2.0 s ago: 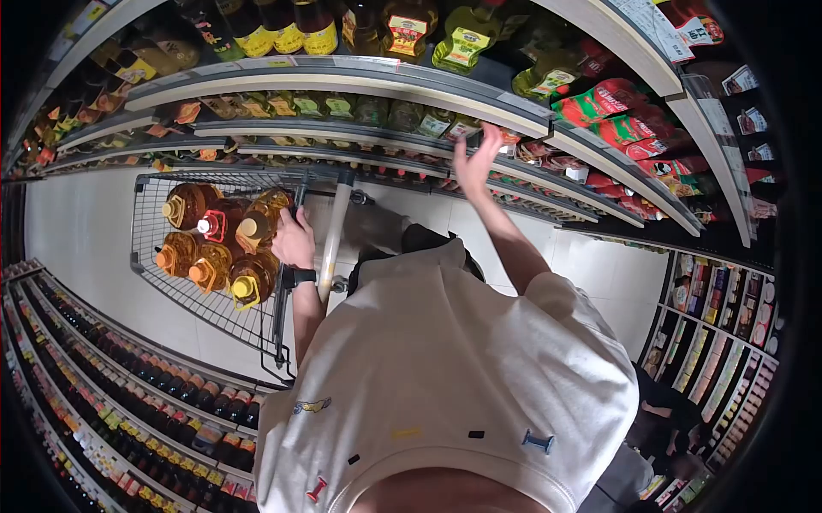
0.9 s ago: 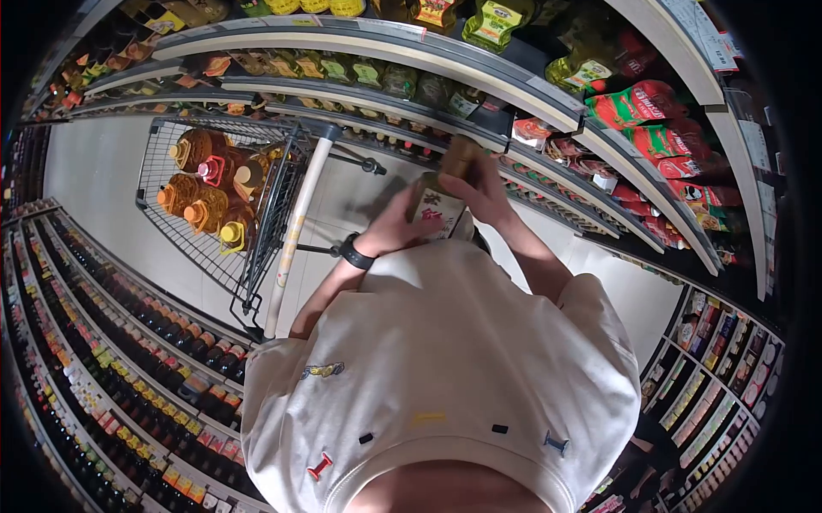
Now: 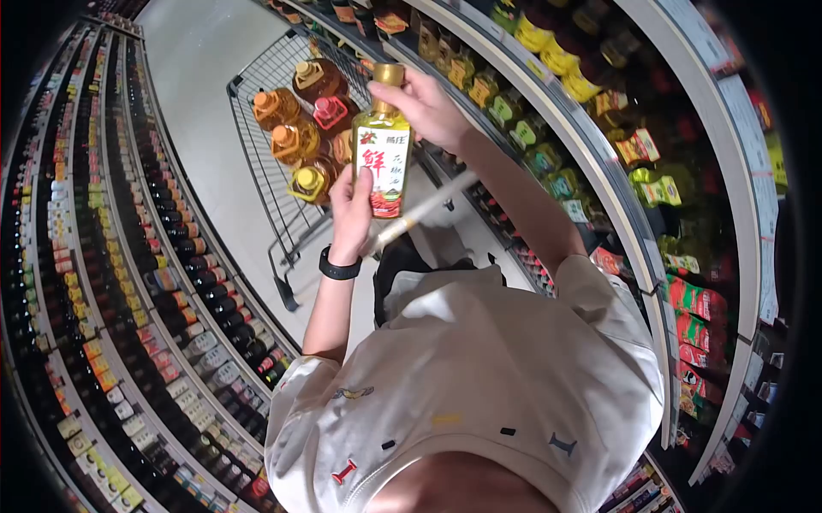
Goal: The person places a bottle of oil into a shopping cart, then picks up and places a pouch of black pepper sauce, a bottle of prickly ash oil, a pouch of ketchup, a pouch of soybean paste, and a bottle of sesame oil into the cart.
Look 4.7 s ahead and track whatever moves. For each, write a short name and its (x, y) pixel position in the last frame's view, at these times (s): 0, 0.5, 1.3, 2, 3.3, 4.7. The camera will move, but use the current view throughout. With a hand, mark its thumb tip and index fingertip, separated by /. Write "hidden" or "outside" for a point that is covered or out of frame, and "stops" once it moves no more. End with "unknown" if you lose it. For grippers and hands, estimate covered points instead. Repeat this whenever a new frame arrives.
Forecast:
oil bottle with white label and gold cap: (381, 147) (248, 63) (268, 87) (275, 87) (272, 89) (252, 61)
left hand: (365, 167)/(377, 159) (250, 64)/(238, 57) (270, 92)/(267, 81) (272, 93)/(270, 80) (269, 89)/(269, 88) (276, 168)/(272, 158)
right hand: (370, 88)/(368, 90) (233, 54)/(248, 44) (268, 83)/(271, 81) (263, 75)/(272, 68) (296, 76)/(296, 67) (339, 113)/(332, 84)

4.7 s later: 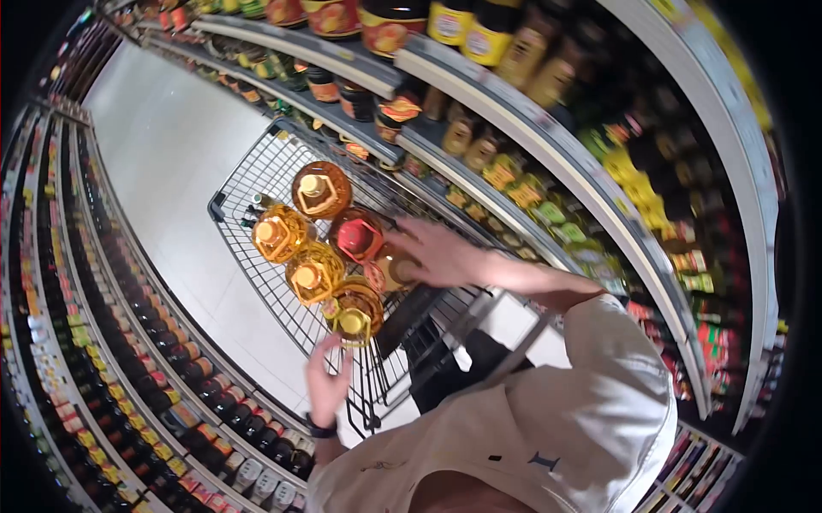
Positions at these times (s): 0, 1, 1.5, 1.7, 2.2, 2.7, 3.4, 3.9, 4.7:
wire shopping cart: (347, 269) (358, 293) (377, 314) (377, 309) (390, 303) (409, 311) (403, 312) (386, 314) (386, 314)
prickly ash oil bottle with green label: hidden hidden hidden hidden hidden hidden hidden (587, 457) (617, 423)
left hand: (348, 352)/(337, 339) (490, 387)/(463, 388) (506, 406)/(482, 408) (510, 408)/(488, 408) (494, 408)/(486, 409) (504, 408)/(484, 410) (497, 406)/(485, 407) (562, 463)/(564, 436) (609, 425)/(625, 406)
right hand: (409, 270)/(391, 233) (503, 406)/(500, 393) (514, 421)/(519, 408) (530, 403)/(541, 381) (521, 301)/(525, 295) (497, 276)/(499, 271) (506, 293)/(505, 287) (593, 448)/(587, 443) (639, 388)/(625, 385)

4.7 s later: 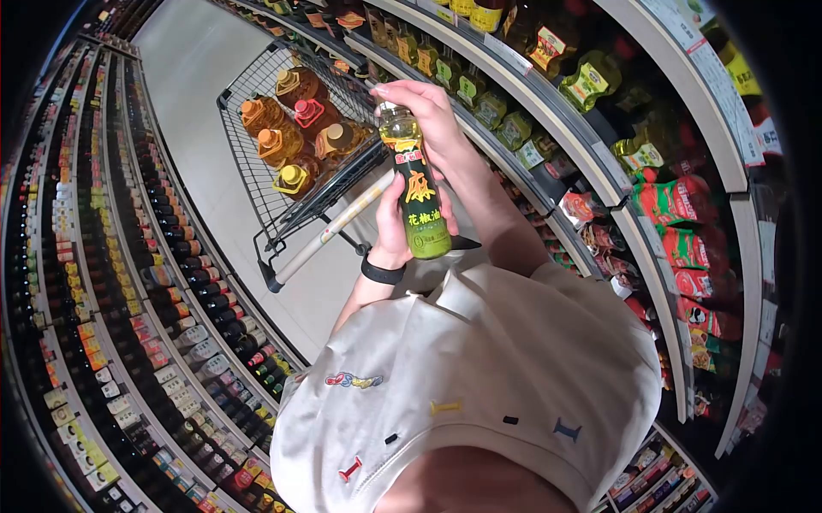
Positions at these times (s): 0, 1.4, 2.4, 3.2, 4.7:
prickly ash oil bottle with green label: (416, 186) (250, 108) (278, 98) (246, 93) (305, 84)
left hand: (391, 172)/(438, 176) (243, 158)/(265, 125) (320, 117)/(302, 111) (277, 123)/(269, 105) (311, 99)/(309, 100)
right hand: (385, 89)/(373, 91) (247, 63)/(231, 70) (235, 78)/(237, 67) (226, 56)/(227, 59) (309, 91)/(307, 81)

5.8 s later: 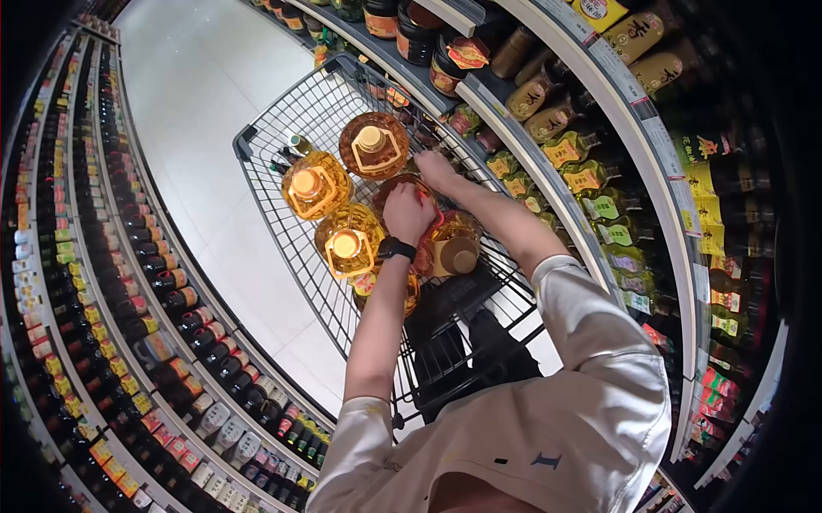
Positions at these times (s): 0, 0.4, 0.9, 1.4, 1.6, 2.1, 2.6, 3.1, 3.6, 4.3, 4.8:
wire shopping cart: (396, 233) (396, 233) (396, 233) (396, 233) (396, 233) (396, 233) (423, 269) (431, 291) (429, 305) (462, 353) (461, 354)
prickly ash oil bottle with green label: (416, 168) (408, 162) (439, 189) (439, 204) (436, 203) (433, 203) (516, 341) stops
left hand: (423, 196)/(415, 193) (424, 196)/(416, 190) (423, 196)/(416, 194) (424, 194)/(417, 192) (425, 195)/(418, 193) (421, 200)/(402, 181) (473, 375)/(459, 372) (469, 376)/(456, 365) (480, 386)/(463, 374) (558, 444)/(557, 438) (672, 445)/(682, 435)
right hand: (425, 169)/(419, 162) (423, 166)/(419, 160) (470, 207)/(466, 187) (467, 219)/(460, 205) (455, 210)/(452, 204) (454, 212)/(452, 202) (529, 404)/(533, 391) (538, 414)/(541, 403) (544, 423)/(549, 414) (616, 469)/(634, 458) (722, 421)/(726, 417)

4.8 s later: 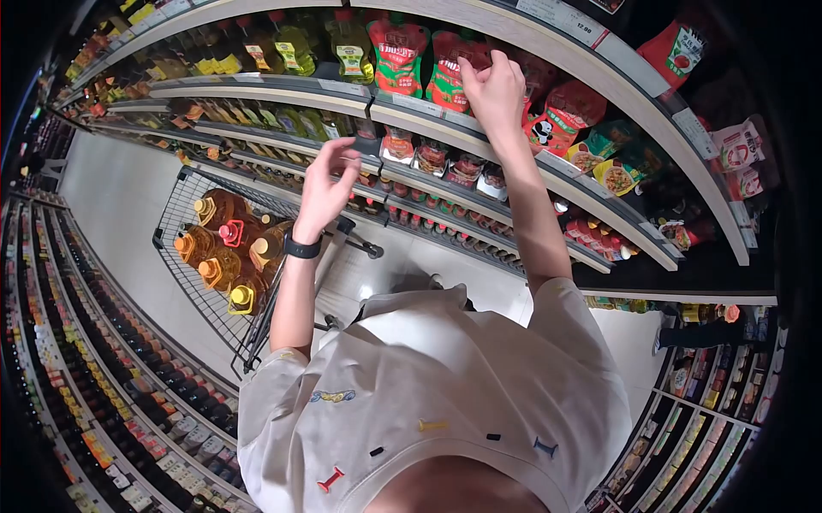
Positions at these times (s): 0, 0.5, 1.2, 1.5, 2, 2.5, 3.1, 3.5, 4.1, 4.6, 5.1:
red and green ketchup pouch: (456, 73) (447, 96) (406, 209) (333, 227) (166, 212) (203, 226) hidden hidden hidden hidden hidden
left hand: (356, 163)/(352, 140) (444, 141)/(412, 84) (424, 260)/(422, 222) (346, 277)/(347, 241) (175, 229)/(177, 226) (231, 229)/(231, 226) (212, 235)/(209, 234) (274, 196)/(279, 192) (485, 215)/(502, 219) (516, 242)/(524, 234) (549, 245)/(555, 286)
right hand: (459, 63)/(481, 55) (477, 107)/(472, 94) (403, 147)/(394, 151) (305, 177)/(309, 185) (154, 208)/(162, 202) (193, 226)/(198, 218) (173, 226)/(169, 212) (284, 215)/(285, 208) (491, 232)/(492, 226) (601, 254)/(603, 247) (660, 198)/(654, 204)

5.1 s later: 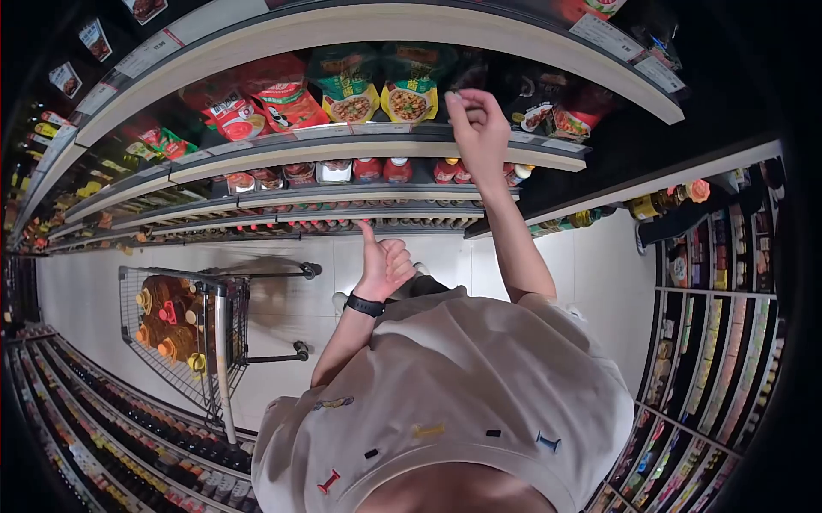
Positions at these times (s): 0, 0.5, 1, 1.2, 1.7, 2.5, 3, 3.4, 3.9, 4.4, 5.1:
wire shopping cart: (186, 331) (186, 331) (186, 331) (186, 331) (186, 331) (186, 331) (186, 331) (186, 331) (177, 331) (191, 332) (230, 346)
green and yellow soybean paste pouch: (411, 86) (412, 96) (306, 268) (255, 282) (165, 257) (135, 300) hidden hidden hidden hidden hidden
left hand: (352, 220)/(378, 259) (395, 208)/(398, 235) (324, 341)/(331, 292) (264, 344)/(275, 311) (155, 283)/(175, 265) (135, 299)/(139, 295) (136, 301)/(138, 296) (177, 349)/(177, 348) (202, 335)/(215, 351) (219, 335)/(230, 352) (286, 353)/(292, 361)
right hand: (454, 93)/(459, 105) (425, 109)/(444, 101) (296, 243)/(312, 248) (238, 246)/(244, 256) (127, 239)/(134, 241) (127, 303)/(126, 299) (141, 308)/(141, 298) (147, 306)/(147, 301) (214, 341)/(210, 329) (237, 343)/(231, 330) (301, 353)/(302, 347)

